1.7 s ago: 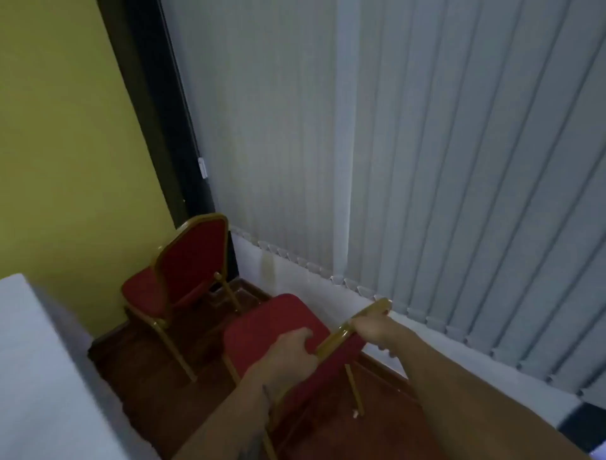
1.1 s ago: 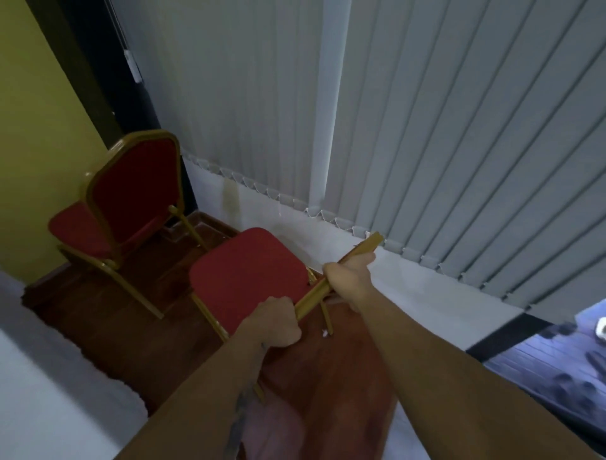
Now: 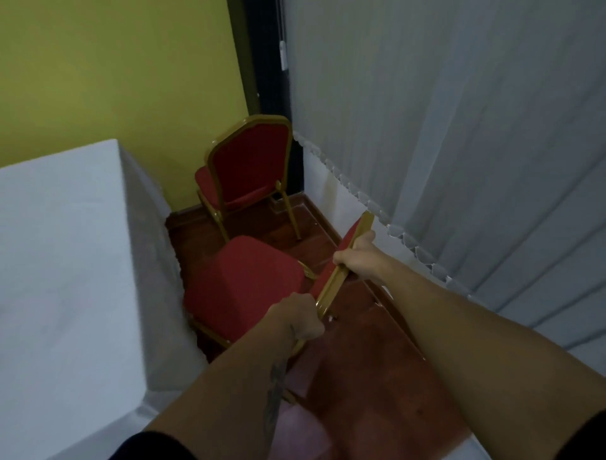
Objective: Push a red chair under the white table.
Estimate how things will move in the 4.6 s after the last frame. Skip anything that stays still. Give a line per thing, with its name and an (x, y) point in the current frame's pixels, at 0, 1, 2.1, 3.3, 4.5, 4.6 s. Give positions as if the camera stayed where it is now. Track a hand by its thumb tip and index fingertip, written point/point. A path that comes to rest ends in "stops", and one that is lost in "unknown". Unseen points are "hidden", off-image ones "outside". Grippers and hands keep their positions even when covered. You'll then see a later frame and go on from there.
red chair with gold frame: (265, 294) (264, 269) (229, 268) (200, 254) (198, 210) (198, 210)
red chair with gold frame: (244, 175) (244, 175) (244, 175) (244, 175) (239, 190) (238, 190)
left hand: (324, 325)/(310, 323) (321, 268)/(308, 267) (290, 234)/(275, 241) (248, 235)/(235, 246) (237, 145)/(234, 142) (236, 145)/(232, 141)
right hand: (331, 259)/(365, 231) (314, 216)/(323, 191) (261, 198)/(260, 181) (214, 205)/(217, 187) (261, 127)/(246, 132) (259, 127)/(244, 131)

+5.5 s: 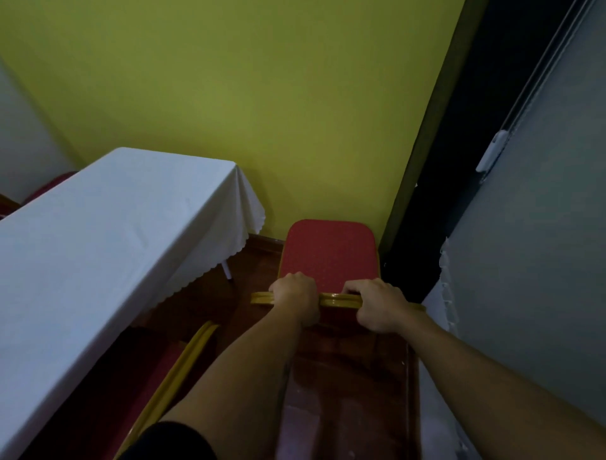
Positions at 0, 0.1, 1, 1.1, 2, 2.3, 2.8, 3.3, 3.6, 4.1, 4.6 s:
red chair with gold frame: (329, 280) (329, 281) (321, 295) (321, 294) (272, 282) (254, 279) (252, 270) (249, 273) (245, 275) (229, 266) (221, 261)
left hand: (307, 306)/(302, 297) (310, 302)/(305, 292) (289, 327)/(299, 316) (289, 326)/(298, 318) (308, 322)/(299, 315) (305, 305)/(295, 296) (292, 291)/(286, 288) (290, 291)/(287, 285) (295, 285)/(291, 279) (263, 276)/(261, 269) (256, 265)/(254, 258)
right hand: (360, 312)/(342, 305) (366, 306)/(348, 301) (391, 310)/(392, 303) (367, 295)/(363, 297) (336, 254)/(341, 258) (316, 239)/(321, 243) (302, 230)/(307, 231) (301, 230)/(305, 231) (305, 225)/(309, 228) (275, 217)/(279, 219) (266, 207)/(268, 208)

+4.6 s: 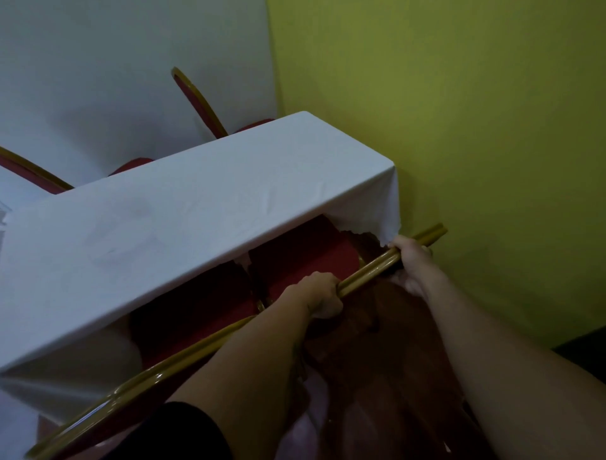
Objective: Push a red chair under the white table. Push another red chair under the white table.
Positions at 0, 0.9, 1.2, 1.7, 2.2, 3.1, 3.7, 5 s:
red chair with gold frame: (317, 266) (322, 255) (321, 264) (295, 250) stops
red chair with white-wrapped legs: (76, 182) (76, 182) (76, 182) (76, 182) (76, 182) (76, 182) (76, 182) (101, 177)
left hand: (335, 304)/(341, 291) (322, 289)/(330, 276) (311, 300)/(318, 290) (102, 328)/(137, 308) outside outside outside outside
right hand: (387, 246)/(389, 247) (373, 233)/(379, 239) (385, 230)/(412, 239) (277, 257)/(307, 247) outside outside outside outside/(3, 154)

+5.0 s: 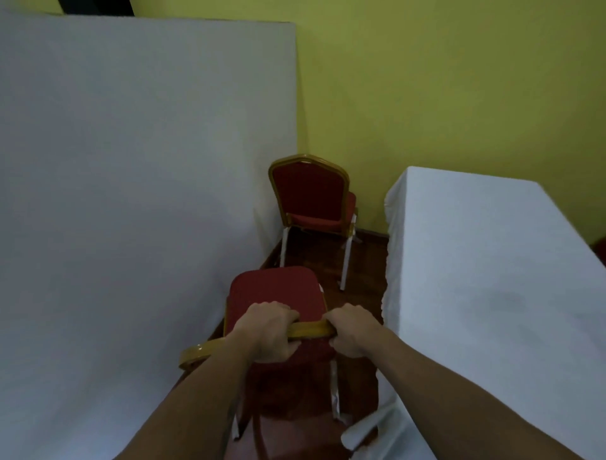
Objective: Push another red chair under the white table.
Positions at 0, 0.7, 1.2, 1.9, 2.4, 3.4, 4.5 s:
red chair with white-wrapped legs: (279, 318) (325, 307) (318, 303) (309, 309) (311, 319) (327, 309) (341, 300)
left hand: (302, 341)/(296, 330) (320, 321)/(311, 311) (280, 301)/(282, 293) (255, 268)/(243, 272) (242, 266)/(244, 262) (283, 226)/(266, 212) (311, 220)/(300, 209)
right hand: (335, 339)/(328, 334) (353, 336)/(351, 332) (312, 324)/(316, 318) (269, 330)/(283, 327) (236, 325)/(252, 320) (256, 277)/(286, 260) (277, 265)/(306, 261)

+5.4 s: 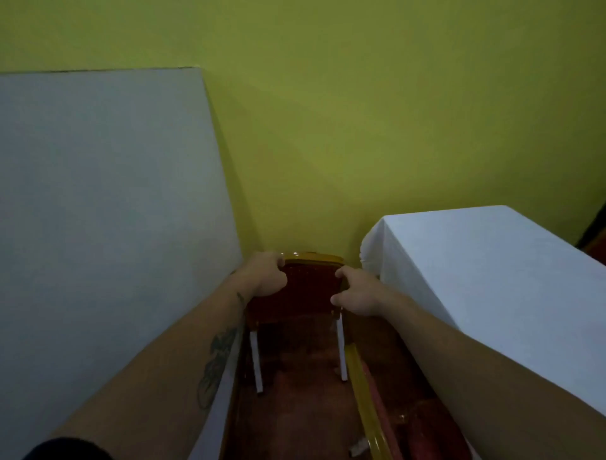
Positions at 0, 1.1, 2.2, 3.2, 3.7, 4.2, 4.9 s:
red chair with white-wrapped legs: (301, 289) (296, 289) (306, 308) (331, 308) (361, 299) (371, 296) (372, 305)
left hand: (278, 276)/(283, 267) (260, 277)/(271, 279) (259, 283)/(233, 278) (285, 255)/(279, 247) (330, 247)/(308, 234) (343, 245)/(327, 235) (347, 268)/(328, 246)
right hand: (330, 297)/(335, 272) (309, 280)/(312, 270) (278, 316)/(284, 305) (273, 291)/(293, 279) (322, 284)/(336, 267) (339, 281)/(352, 269) (346, 344)/(358, 347)

